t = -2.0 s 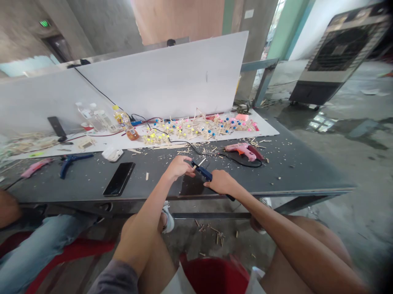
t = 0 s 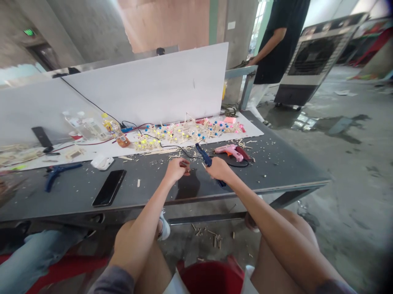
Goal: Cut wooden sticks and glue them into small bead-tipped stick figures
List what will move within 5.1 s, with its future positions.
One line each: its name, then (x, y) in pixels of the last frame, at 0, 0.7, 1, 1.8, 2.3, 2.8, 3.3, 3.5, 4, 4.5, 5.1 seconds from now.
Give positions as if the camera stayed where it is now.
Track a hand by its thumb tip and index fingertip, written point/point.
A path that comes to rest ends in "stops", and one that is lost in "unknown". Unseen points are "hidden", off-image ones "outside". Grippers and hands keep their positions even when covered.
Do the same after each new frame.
blue hand cutter: (208, 162) (209, 156) (211, 156) (219, 149) (211, 152) (204, 160) (202, 164) (202, 164) (203, 163) (212, 155) (214, 151)
thin wooden stick: (204, 166) (197, 161) (199, 160) (205, 166) (202, 172) (180, 153) (183, 156) (184, 156) (184, 156) (187, 156) (203, 167)
short wooden stick piece: (187, 167) (194, 166) (197, 166) (197, 173) hidden hidden hidden hidden hidden hidden (200, 171)
left hand: (190, 169)/(190, 165) (199, 165)/(197, 162) (202, 167)/(202, 161) (203, 170)/(200, 169) (209, 174)/(206, 174) (189, 153)/(186, 154) (191, 155)/(188, 156) (193, 156)/(189, 156) (193, 156)/(190, 158) (195, 158)/(194, 159) (206, 172)/(206, 171)
right hand: (207, 169)/(208, 170) (195, 164)/(201, 160) (196, 165)/(202, 159) (204, 158)/(210, 153) (199, 164)/(204, 159) (202, 168)/(204, 165) (201, 171)/(201, 168) (201, 171)/(201, 169) (203, 170)/(205, 170) (206, 161)/(207, 162) (200, 163)/(205, 157)

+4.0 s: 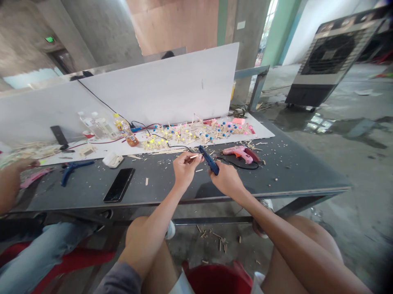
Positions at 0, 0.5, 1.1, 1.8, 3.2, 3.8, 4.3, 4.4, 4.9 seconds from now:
blue hand cutter: (211, 163) (221, 155) (224, 152) (226, 150) (228, 148) (227, 148) (226, 150) (225, 150) (228, 153)
thin wooden stick: (193, 156) (197, 156) (212, 167) (213, 167) (214, 165) (214, 165) (213, 166) (213, 166) (207, 161)
left hand: (202, 156)/(199, 157) (205, 158)/(203, 159) (216, 173)/(214, 171) (216, 172)/(213, 171) (215, 171)/(214, 168) (215, 171)/(213, 168) (215, 172)/(214, 169) (215, 173)/(213, 169) (211, 168)/(207, 165)
right hand: (211, 171)/(213, 171) (215, 162)/(216, 162) (209, 163)/(214, 157) (211, 161)/(216, 155) (212, 159)/(218, 154) (212, 159)/(217, 154) (212, 161)/(217, 155) (212, 161)/(217, 155) (217, 159)/(219, 158)

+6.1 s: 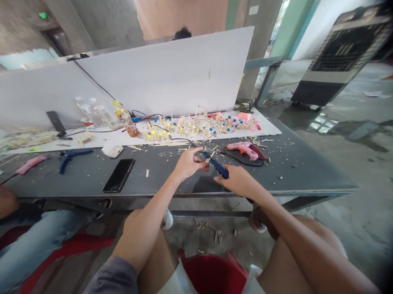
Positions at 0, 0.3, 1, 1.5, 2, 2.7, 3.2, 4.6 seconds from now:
left hand: (211, 165)/(204, 148) (210, 166)/(204, 148) (209, 168)/(205, 150) (208, 169)/(206, 151) (207, 170)/(205, 154) (197, 167)/(200, 163) (207, 160)/(207, 163) (204, 155)/(206, 160)
right hand: (216, 178)/(220, 177) (216, 178)/(220, 178) (215, 180)/(220, 179) (216, 180)/(220, 180) (215, 181)/(218, 181) (216, 177)/(219, 175) (216, 174)/(218, 173) (213, 173)/(213, 170)

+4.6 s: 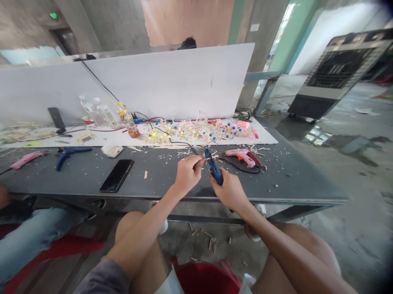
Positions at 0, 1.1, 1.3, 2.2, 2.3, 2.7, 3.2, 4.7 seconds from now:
left hand: (204, 160)/(206, 164) (204, 160)/(203, 169) (202, 160)/(201, 169) (202, 162)/(207, 165) (203, 162)/(207, 166) (203, 163)/(205, 168) (202, 161)/(202, 170) (201, 161)/(200, 171)

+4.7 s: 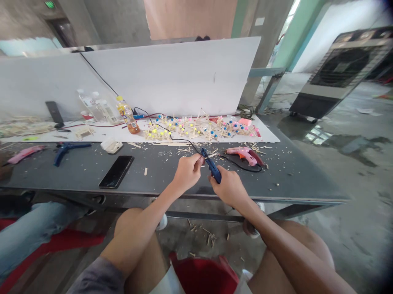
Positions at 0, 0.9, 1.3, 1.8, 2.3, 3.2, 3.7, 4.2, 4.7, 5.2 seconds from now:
blue hand cutter: (213, 168) (215, 169) (215, 171) (215, 168) (220, 170) (247, 160) (261, 158) (254, 159) (251, 159) (280, 152)
thin wooden stick: (208, 157) (208, 158) (208, 160) (207, 160) (211, 161) (221, 179) stops
left hand: (203, 159)/(201, 168) (204, 159)/(203, 169) (208, 158)/(204, 168) (206, 162)/(204, 167) (210, 163)/(205, 174) (204, 169)/(205, 171) (180, 154)/(184, 153) (201, 166)/(201, 164) (201, 164)/(202, 165) (198, 164)/(199, 166)
right hand: (212, 176)/(214, 177) (213, 177)/(216, 178) (215, 177)/(218, 177) (214, 177)/(216, 178) (217, 179)/(220, 181) (230, 161)/(233, 166) (245, 159)/(245, 163) (239, 161)/(239, 163) (237, 162)/(238, 164) (266, 153)/(268, 155)

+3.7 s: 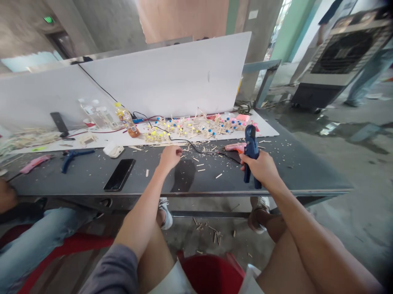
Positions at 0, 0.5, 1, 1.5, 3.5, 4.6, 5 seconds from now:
blue hand cutter: (251, 153) (245, 154) (243, 154) (273, 146) (289, 154) stops
pink glue gun: (238, 148) (238, 148) (238, 148) (238, 148) (238, 148) (238, 147) (248, 138)
left hand: (179, 154)/(182, 153) (200, 164)/(200, 162) (199, 162)/(201, 163) (196, 162)/(198, 164) (204, 173)/(206, 169) (200, 173)/(205, 167) (199, 171)/(203, 169)
right hand: (241, 155)/(242, 159) (235, 157)/(236, 159) (234, 158)/(235, 160) (263, 147)/(265, 149) (260, 145)/(260, 144) (240, 146)/(243, 149) (247, 141)/(255, 136)

